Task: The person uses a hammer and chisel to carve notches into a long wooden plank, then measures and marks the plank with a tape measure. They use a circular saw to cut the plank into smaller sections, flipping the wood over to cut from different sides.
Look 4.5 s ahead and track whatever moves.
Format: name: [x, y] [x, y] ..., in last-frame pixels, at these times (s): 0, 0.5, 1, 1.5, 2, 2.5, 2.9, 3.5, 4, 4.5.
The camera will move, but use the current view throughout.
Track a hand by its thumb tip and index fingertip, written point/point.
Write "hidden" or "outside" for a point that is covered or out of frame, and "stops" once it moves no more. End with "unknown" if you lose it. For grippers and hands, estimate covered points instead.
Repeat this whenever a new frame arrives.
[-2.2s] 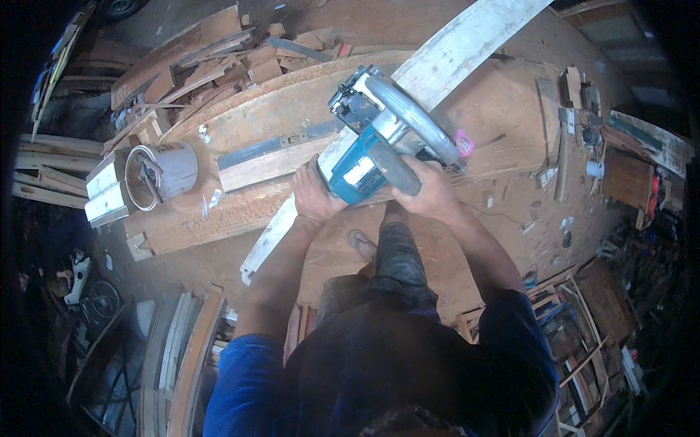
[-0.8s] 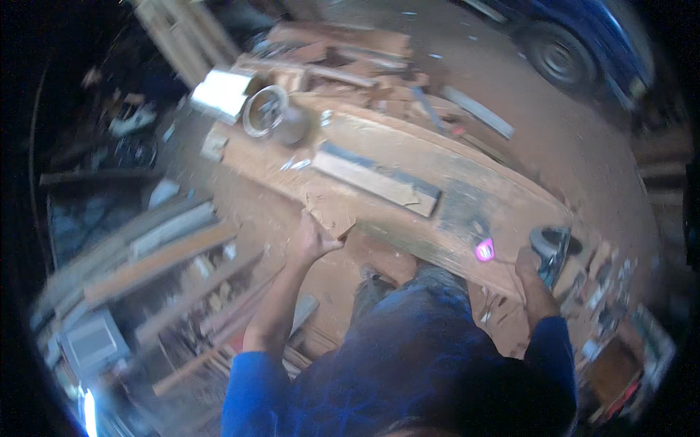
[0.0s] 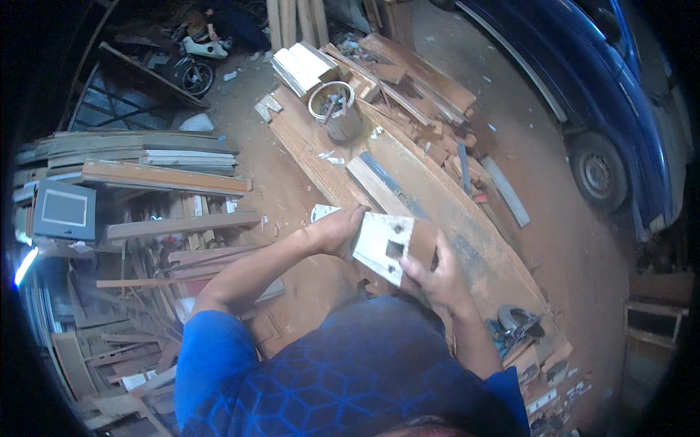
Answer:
white painted notched wooden plank: [366, 235] [371, 208] [390, 207] [395, 203] [389, 198] [383, 197] [367, 186] [381, 192] [394, 210] [393, 209]
left hand: [350, 253]/[366, 209] [370, 233]/[367, 200] [351, 262]/[351, 271] [338, 274]/[337, 282] [349, 193]/[344, 201] [365, 177]/[362, 190] [358, 177]/[356, 188] [361, 173]/[375, 177] [384, 221]/[398, 190] [381, 225]/[405, 192]
right hand: [403, 264]/[418, 226] [429, 261]/[442, 237] [463, 247]/[468, 245] [476, 233]/[472, 233] [479, 231]/[483, 235] [414, 244]/[432, 245] [414, 222]/[439, 215] [438, 242]/[459, 231] [442, 257]/[450, 241] [473, 264]/[488, 235]

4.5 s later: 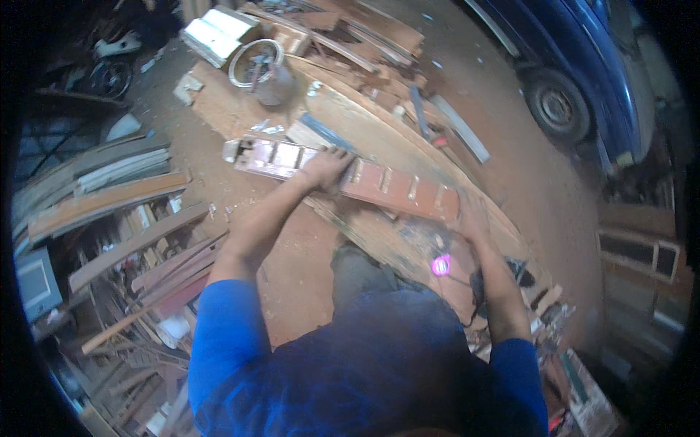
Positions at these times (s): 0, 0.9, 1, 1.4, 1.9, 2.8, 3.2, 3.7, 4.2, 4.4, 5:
white painted notched wooden plank: [345, 175] [365, 185] [361, 189] [365, 173] [367, 188] [360, 188] [376, 191] [382, 191] [395, 194] stops
teal circular saw: [514, 275] [514, 275] [514, 275] [514, 275] [514, 275] [505, 282] [520, 291] [482, 301] [495, 294] [489, 289] [487, 289]
pink tape measure: [441, 265] [441, 265] [441, 265] [441, 265] [441, 265] [441, 265] [441, 265] [441, 265] [441, 265] [445, 261] [381, 153]
left hand: [334, 196]/[355, 152] [340, 192]/[345, 157] [338, 196]/[342, 166] [347, 184]/[350, 166] [357, 198]/[373, 165] [361, 208]/[385, 171] [390, 178]/[378, 171] [385, 177]/[373, 169] [429, 258]/[434, 248] [440, 279]/[449, 267] [393, 162]/[388, 143]
right hand: [446, 219]/[457, 186] [480, 199]/[470, 197] [481, 204]/[473, 202] [486, 197]/[489, 197] [470, 264]/[479, 252] [471, 295]/[473, 289] [503, 287]/[511, 286] [488, 314]/[494, 302] [474, 297]/[480, 292] [466, 295]/[468, 292] [454, 299]/[456, 297]

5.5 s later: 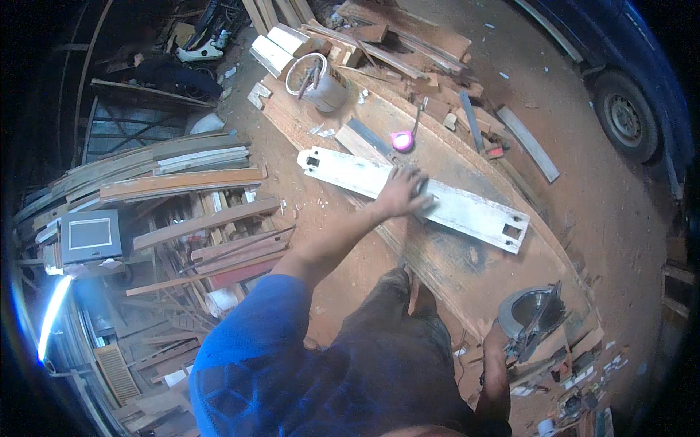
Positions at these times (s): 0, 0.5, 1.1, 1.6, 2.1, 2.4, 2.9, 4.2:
white painted notched wooden plank: [416, 197] [404, 195] [411, 191] [419, 195] [432, 197] [435, 199] [446, 168] [423, 202]
teal circular saw: [532, 318] [539, 320] [537, 315] [539, 327] [466, 339] [468, 334] [475, 337] [454, 302]
left hand: [428, 203]/[424, 174] [401, 219]/[418, 173] [401, 211]/[417, 170] [402, 211]/[420, 170] [403, 211]/[420, 173] [419, 223]/[440, 185] [430, 177]/[431, 158] [423, 201]/[415, 174]
right hand: [501, 321]/[504, 317] [505, 328]/[511, 321] [508, 324]/[514, 322] [501, 339]/[510, 334] [452, 348]/[460, 343] [449, 339]/[460, 333] [450, 335]/[460, 331] [429, 315]/[439, 316]

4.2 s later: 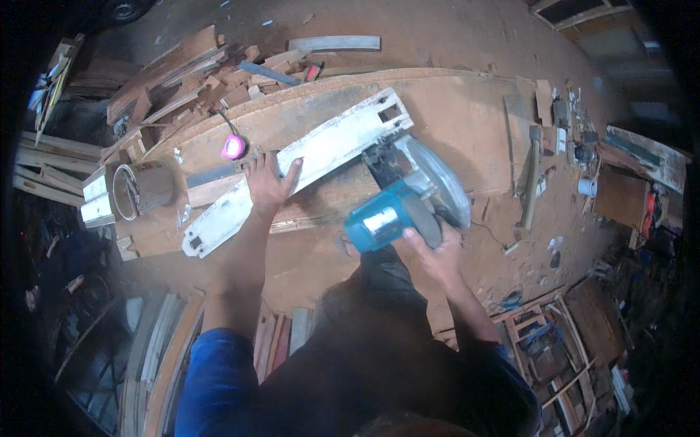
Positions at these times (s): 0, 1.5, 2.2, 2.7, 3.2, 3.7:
white painted notched wooden plank: [297, 164] [294, 171] [289, 172] [287, 176] [281, 180] [267, 186]
teal circular saw: [410, 197] [375, 172] [359, 147] [345, 122] [435, 121] [458, 129]
left hand: [298, 163]/[271, 154] [304, 164]/[276, 152] [303, 165]/[278, 153] [302, 169]/[280, 156] [312, 169]/[280, 145] [288, 202]/[251, 153]
right hand: [407, 231]/[416, 221] [374, 206]/[389, 197] [361, 180]/[371, 169] [344, 147]/[354, 138] [438, 146]/[447, 128] [450, 167]/[449, 161]

